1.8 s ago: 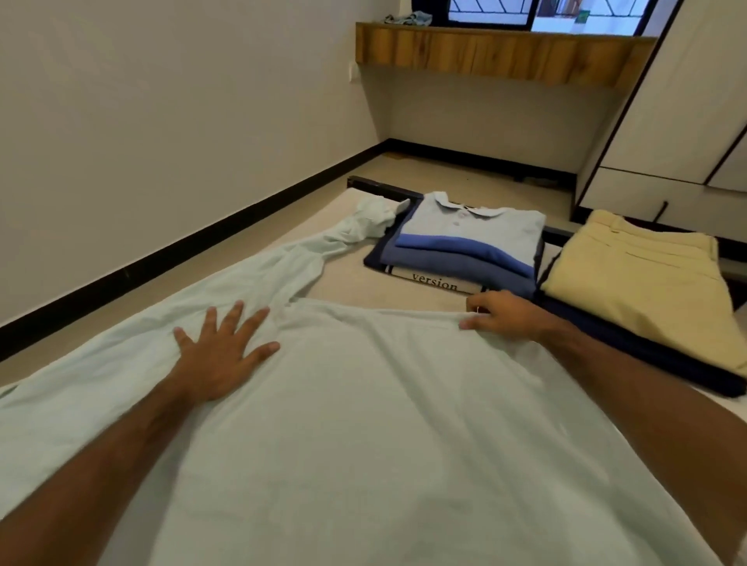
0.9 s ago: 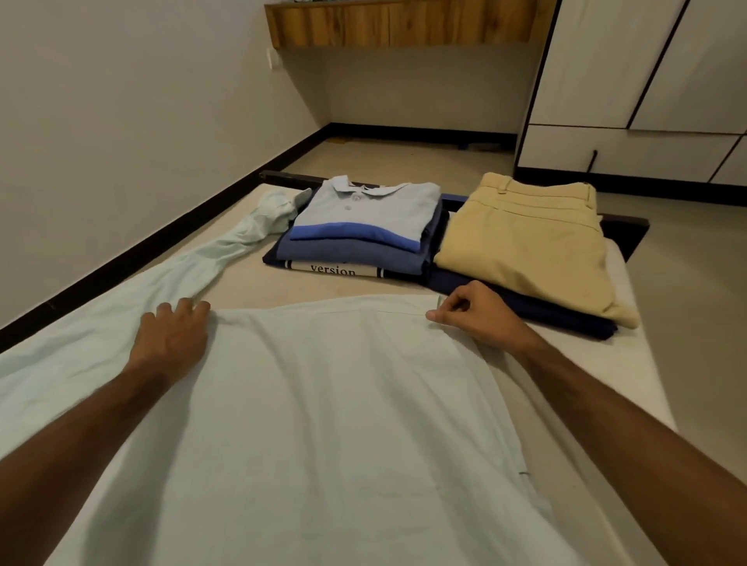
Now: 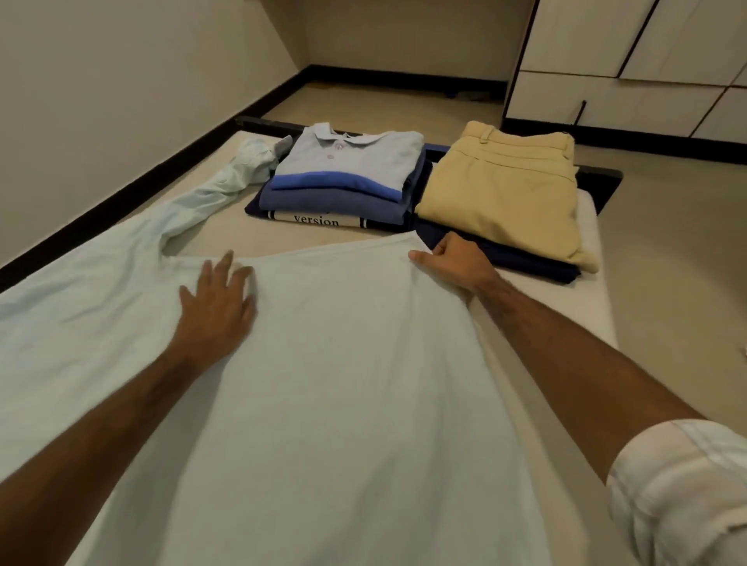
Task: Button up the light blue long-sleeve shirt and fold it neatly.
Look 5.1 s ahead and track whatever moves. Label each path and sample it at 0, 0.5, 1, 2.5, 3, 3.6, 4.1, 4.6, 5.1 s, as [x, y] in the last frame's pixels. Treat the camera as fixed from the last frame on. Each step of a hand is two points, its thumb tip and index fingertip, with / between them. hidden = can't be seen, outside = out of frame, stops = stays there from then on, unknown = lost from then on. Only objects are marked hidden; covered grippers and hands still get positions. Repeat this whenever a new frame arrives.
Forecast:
light blue long-sleeve shirt: [263, 403] [180, 468] [133, 526] outside outside outside outside [142, 434] [157, 426]
left hand: [250, 300]/[242, 273] [459, 540]/[438, 464] outside outside outside outside outside outside [114, 467]/[72, 440]
right hand: [409, 251]/[438, 259] [486, 437]/[504, 417] [512, 424]/[531, 401] outside outside outside outside [460, 415]/[453, 407] [359, 442]/[377, 403]

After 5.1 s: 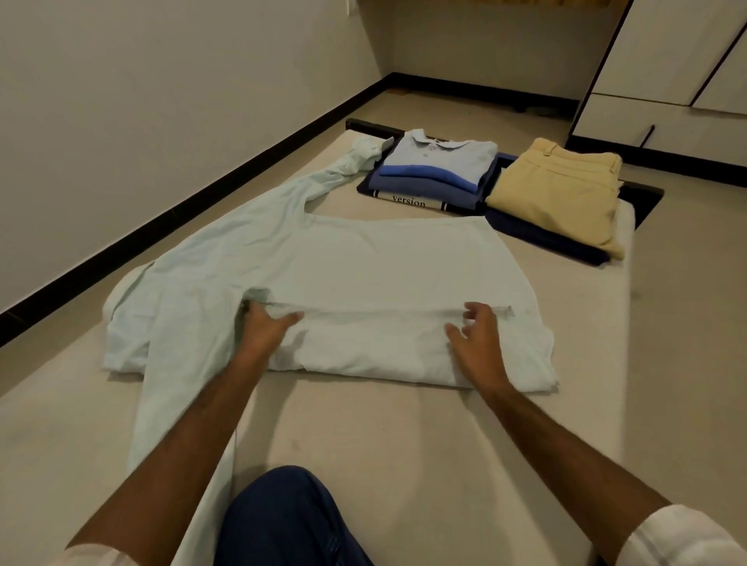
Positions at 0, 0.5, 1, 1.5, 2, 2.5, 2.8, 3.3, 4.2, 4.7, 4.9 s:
light blue long-sleeve shirt: [327, 298] [323, 308] [286, 339] [299, 342] [314, 314] [315, 292] [317, 296] [313, 297] [330, 306] [318, 301] [318, 298]
left hand: [304, 314]/[270, 303] [179, 467]/[137, 457] [133, 403]/[155, 392] [192, 397]/[213, 369] [199, 321]/[219, 331] [200, 274]/[222, 282] [215, 290]/[215, 291] [194, 317]/[184, 317] [119, 363]/[120, 362] [108, 351]/[116, 356] [126, 351]/[134, 329]
right hand: [442, 325]/[453, 309] [337, 391]/[338, 362] outside/[168, 407] [285, 383]/[282, 369] [321, 177]/[321, 175] [450, 204]/[439, 187] [490, 318]/[484, 303] [501, 339]/[504, 320] [320, 378]/[322, 327] [300, 375]/[287, 346] [312, 357]/[305, 329]

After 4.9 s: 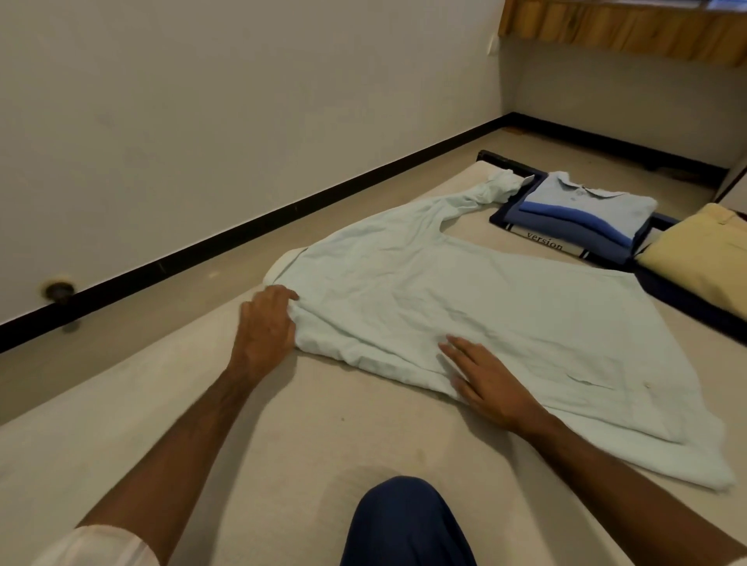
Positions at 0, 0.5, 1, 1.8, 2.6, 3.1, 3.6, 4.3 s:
light blue long-sleeve shirt: [467, 317] [455, 322] [458, 317] [459, 376] [465, 393] [459, 387] [475, 384] [453, 375]
left hand: [285, 321]/[294, 303] [340, 353]/[353, 314] [343, 347]/[389, 319] [324, 418]/[378, 390] [347, 414]/[376, 399] [479, 340]/[483, 315] [502, 317]/[505, 290] [417, 275]/[430, 267]
right hand: [450, 374]/[441, 344] [560, 393]/[563, 354] [612, 423]/[587, 380] [652, 528]/[619, 468] [652, 554]/[624, 488] [615, 348]/[623, 317] [615, 313]/[638, 320] [578, 315]/[595, 315]

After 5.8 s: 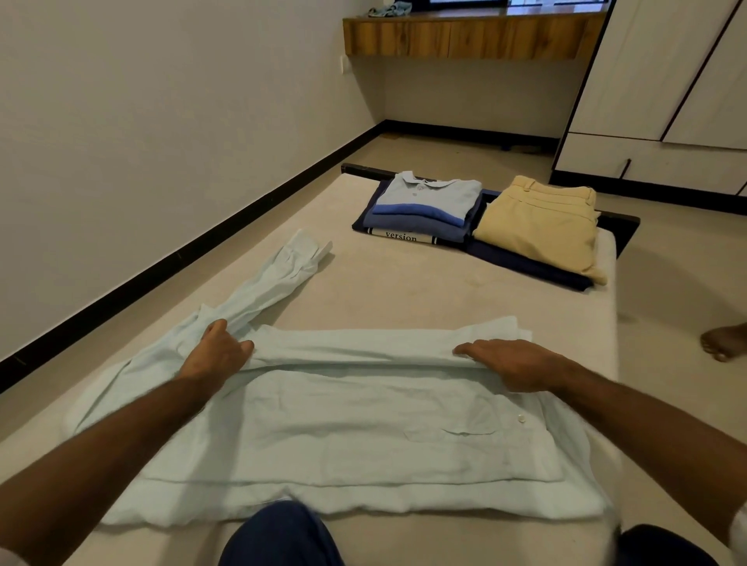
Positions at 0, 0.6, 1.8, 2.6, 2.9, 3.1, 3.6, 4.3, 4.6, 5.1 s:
light blue long-sleeve shirt: [321, 414] [318, 414] [317, 412] [302, 406] [304, 404] [300, 410] [310, 408] [318, 420] [313, 418] [320, 417]
left hand: [223, 358]/[239, 346] [303, 370]/[320, 362] [200, 346]/[197, 342] [227, 340]/[226, 345] [231, 336]/[215, 346] [235, 333]/[222, 348] [268, 381]/[262, 358] [242, 393]/[257, 367] [255, 394]/[269, 358] [252, 389]/[273, 343]
right hand: [491, 381]/[459, 351] [491, 381]/[483, 383] [311, 336]/[307, 332] [316, 256]/[329, 244] [350, 270]/[363, 234] [363, 274]/[385, 225] [412, 359]/[443, 321] [448, 392]/[460, 371] [475, 358]/[479, 354] [519, 337]/[516, 337]

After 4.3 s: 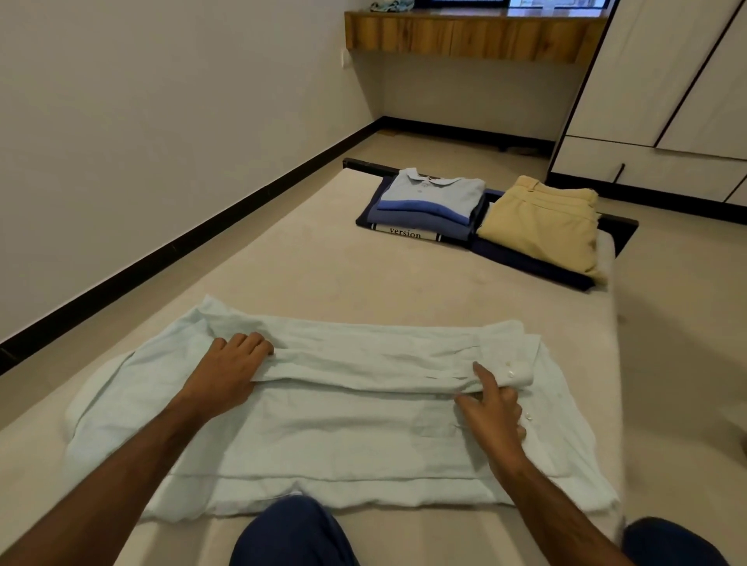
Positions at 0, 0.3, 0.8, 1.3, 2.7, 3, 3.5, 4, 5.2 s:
left hand: [248, 387]/[264, 360] [261, 388]/[276, 352] [257, 383]/[279, 336] [263, 383]/[282, 336] [217, 350]/[214, 340] [199, 339]/[203, 336] [183, 341]/[197, 326] [171, 332]/[184, 320] [433, 368]/[423, 336]
right hand: [458, 388]/[469, 367] [486, 354]/[489, 350] [527, 335]/[523, 335] [509, 336]/[508, 326] [291, 337]/[291, 338] [293, 331]/[296, 340] [303, 323]/[302, 332] [301, 319]/[303, 315] [525, 353]/[543, 344]

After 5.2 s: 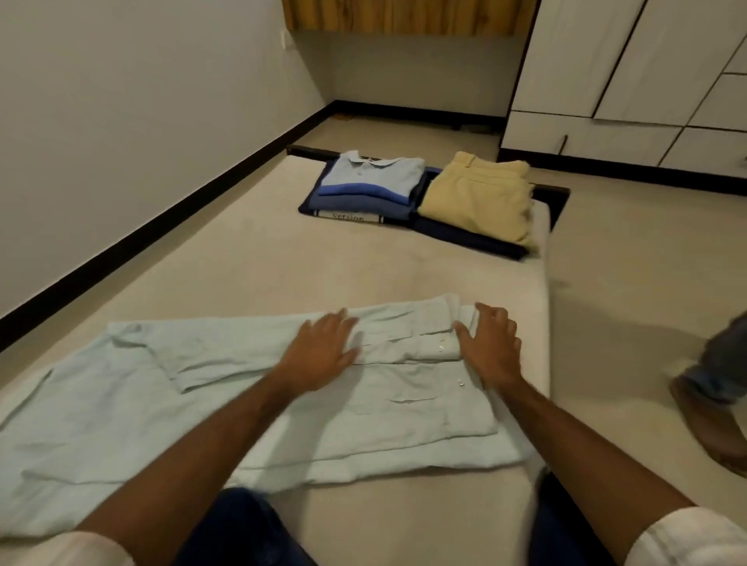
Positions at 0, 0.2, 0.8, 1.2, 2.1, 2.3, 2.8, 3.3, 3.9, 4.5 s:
light blue long-sleeve shirt: [251, 403] [269, 405] [288, 396] [288, 394] [248, 406] [217, 414] [159, 424] [181, 424] [185, 411] [300, 377]
left hand: [365, 347]/[359, 317] [438, 362]/[424, 325] [444, 353]/[429, 322] [441, 349]/[424, 320] [362, 370]/[340, 360] unknown
right hand: [458, 324]/[476, 313] [464, 324]/[487, 338] [457, 342]/[476, 342] [461, 340]/[456, 348] [400, 304]/[406, 301] [327, 282]/[339, 307] [186, 312]/[225, 335] [241, 318]/[250, 327] [301, 353]/[307, 338] [360, 277]/[362, 270]

